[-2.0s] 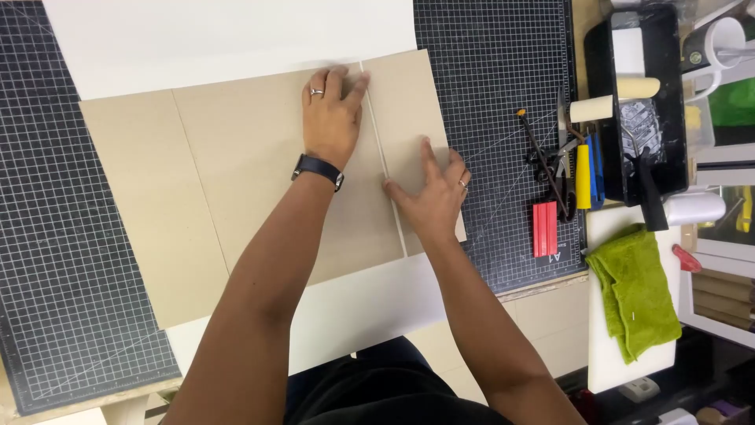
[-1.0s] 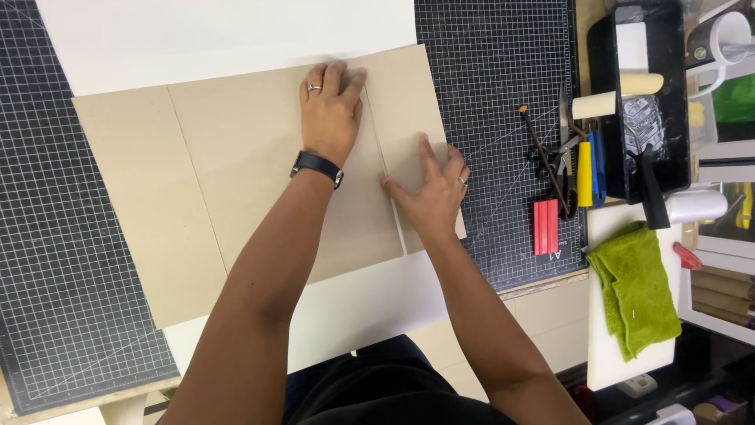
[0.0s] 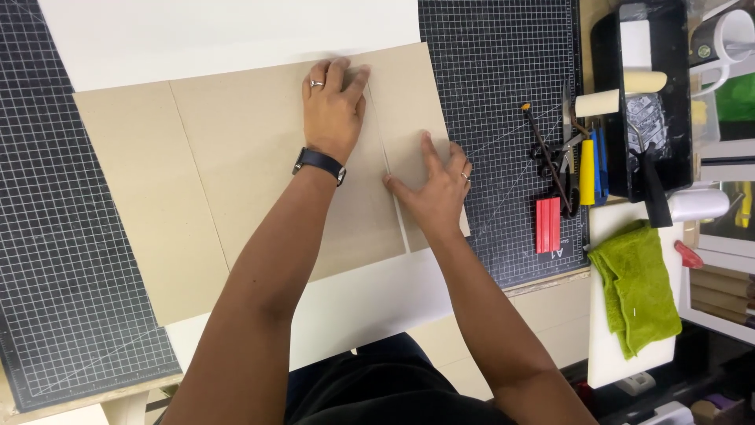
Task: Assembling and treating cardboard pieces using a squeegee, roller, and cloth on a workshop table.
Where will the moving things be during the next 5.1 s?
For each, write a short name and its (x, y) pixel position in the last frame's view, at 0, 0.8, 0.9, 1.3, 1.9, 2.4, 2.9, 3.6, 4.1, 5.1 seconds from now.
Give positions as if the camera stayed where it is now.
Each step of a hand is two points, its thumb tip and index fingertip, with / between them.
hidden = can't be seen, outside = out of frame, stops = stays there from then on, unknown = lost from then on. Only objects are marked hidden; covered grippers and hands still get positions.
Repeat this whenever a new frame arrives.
left hand: (351, 90)/(366, 68) (385, 114)/(365, 71) (386, 110)/(364, 76) (397, 192)/(384, 140) (408, 229)/(395, 159) (406, 243)/(394, 161) (415, 232)/(395, 161) (414, 232)/(394, 159) (415, 233)/(394, 159) (410, 237)/(394, 164)
right hand: (386, 179)/(424, 135) (389, 183)/(425, 138) (388, 182)/(425, 138) (395, 179)/(437, 133) (410, 201)/(456, 163) (405, 191)/(446, 167) (372, 66)/(370, 43) (372, 61)/(364, 58) (376, 63)/(368, 63) (406, 206)/(449, 171)

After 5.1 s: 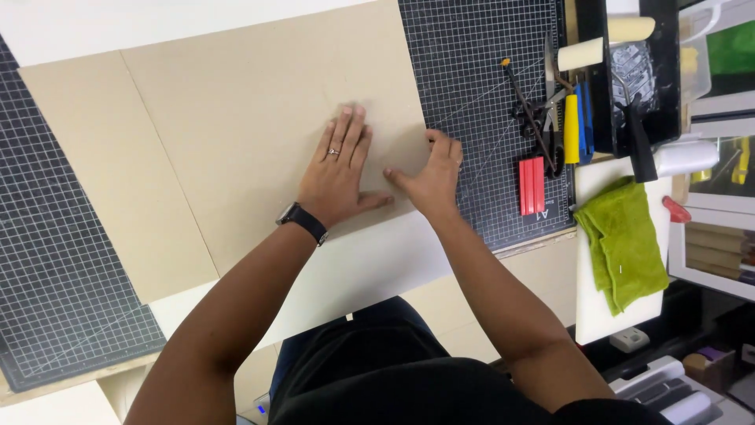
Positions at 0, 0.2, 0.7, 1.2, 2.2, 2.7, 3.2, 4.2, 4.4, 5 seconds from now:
narrow brown cardboard strip: (385, 109) (385, 111) (384, 118) (384, 118) (412, 183) hidden hidden hidden hidden hidden
white sheet backed with cardboard panels: (243, 142) (243, 142) (243, 142) (243, 142) (273, 227) (301, 192) (302, 145) (279, 170) stops
red plastic squeegee: (531, 185) (531, 185) (531, 185) (531, 185) (531, 185) (531, 185) (531, 185) (411, 198) (392, 114) (385, 121)
left hand: (390, 204)/(369, 129) (389, 205)/(372, 127) (389, 199)/(373, 133) (404, 260)/(396, 205) (311, 410)/(337, 392) unknown
right hand: (385, 173)/(427, 135) (392, 175)/(426, 133) (329, 56)/(318, 19) (328, 55)/(341, 1) (415, 110)/(398, 82) (499, 194)/(466, 181) (497, 254)/(487, 257) (415, 202)/(409, 187) (400, 122)/(395, 106) (390, 115)/(386, 105)

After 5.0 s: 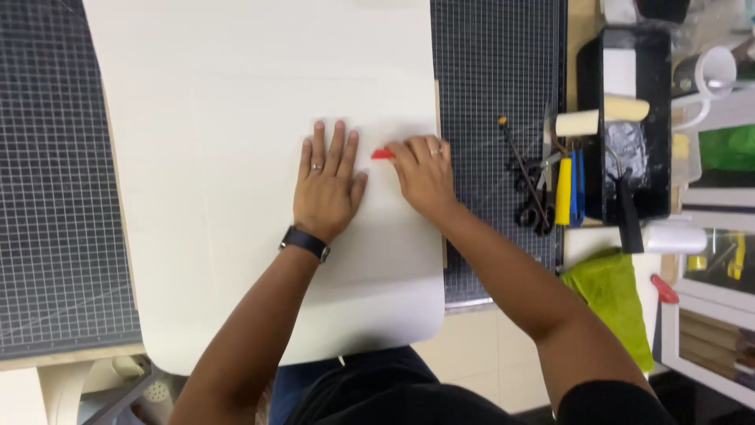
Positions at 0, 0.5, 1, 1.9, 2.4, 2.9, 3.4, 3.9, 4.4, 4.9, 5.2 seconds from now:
red plastic squeegee: (386, 153) (400, 88) (398, 60) (391, 81) (396, 244) (396, 270) (449, 254) (417, 78) (384, 83) (397, 267) (376, 197)
left hand: (365, 172)/(355, 131) (370, 153)/(357, 131) (380, 156)/(376, 117) (368, 153)/(369, 121) (366, 151)/(369, 125) (381, 191)/(374, 157) (379, 192)/(375, 161) (380, 198)/(371, 164) (366, 197)/(364, 168) (366, 192)/(369, 170) (327, 265)/(317, 229)
right hand: (392, 148)/(389, 139) (405, 101)/(404, 83) (404, 69)/(403, 53) (400, 89)/(399, 71) (405, 248)/(404, 239) (407, 275)/(405, 270) (452, 265)/(447, 257) (425, 94)/(425, 72) (391, 97)/(391, 78) (403, 276)/(399, 258) (370, 214)/(374, 192)

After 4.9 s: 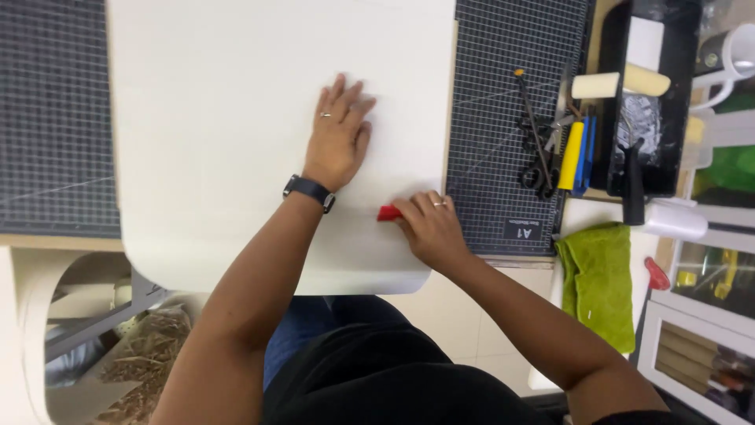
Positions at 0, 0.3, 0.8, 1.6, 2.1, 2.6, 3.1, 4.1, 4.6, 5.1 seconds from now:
red plastic squeegee: (390, 213) (374, 132) outside (150, 126) (216, 54) (181, 27) (153, 78) outside outside outside
left hand: (368, 125)/(374, 100) (319, 192)/(313, 152) (277, 241)/(276, 198) (271, 249)/(275, 216) (257, 270)/(256, 222) (247, 271)/(247, 223) (241, 214)/(230, 164) (271, 145)/(261, 92) (235, 64)/(200, 7) (234, 66)/(210, 20)
right hand: (395, 216)/(393, 199) (369, 143)/(376, 121) outside (163, 127)/(160, 104) (229, 72)/(231, 46) (197, 37)/(192, 17) (165, 69)/(161, 54) outside outside outside

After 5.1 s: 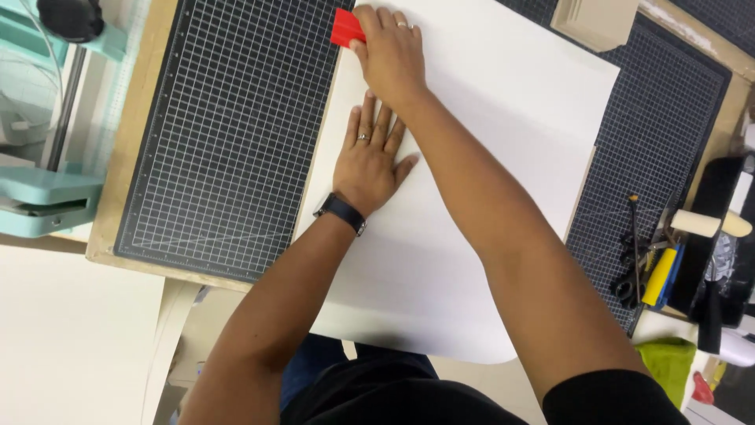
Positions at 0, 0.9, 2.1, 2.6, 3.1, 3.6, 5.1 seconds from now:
red plastic squeegee: (349, 28) (309, 225) (328, 269) (358, 255) (417, 81) (367, 257) (408, 73)
left hand: (417, 157)/(403, 112) (374, 313)/(373, 275) (339, 329)/(343, 302) (352, 323)/(355, 291) (347, 326)/(351, 291) (345, 322)/(355, 289) (341, 325)/(350, 294)
right hand: (356, 43)/(358, 22) (323, 224)/(322, 208) (336, 277)/(339, 262) (368, 256)/(373, 240) (422, 92)/(436, 71) (373, 262)/(376, 245) (415, 88)/(422, 69)

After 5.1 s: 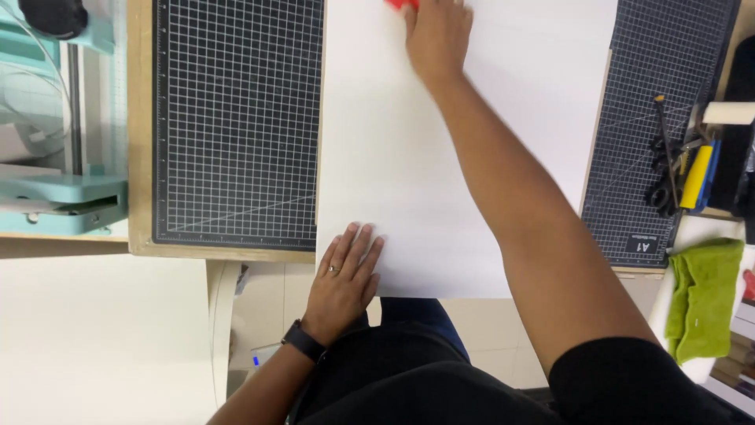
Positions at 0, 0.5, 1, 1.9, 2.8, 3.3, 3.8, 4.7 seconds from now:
white sheet backed with cardboard panels: (460, 124) (460, 124) (460, 124) (459, 132) (440, 130) hidden hidden (417, 110)
red plastic squeegee: (401, 4) (346, 10) (414, 65) (530, 158) (621, 189) stops
left hand: (378, 274)/(382, 242) (375, 276)/(379, 243) (371, 279)/(376, 244) (336, 260)/(331, 236) (375, 147)/(334, 137) unknown
right hand: (410, 22)/outside (360, 27)/(362, 7) (348, 16)/outside (526, 168)/(534, 158) (587, 185)/(604, 175) (595, 193)/(601, 181) (629, 189)/(614, 176) (598, 184)/(600, 182)

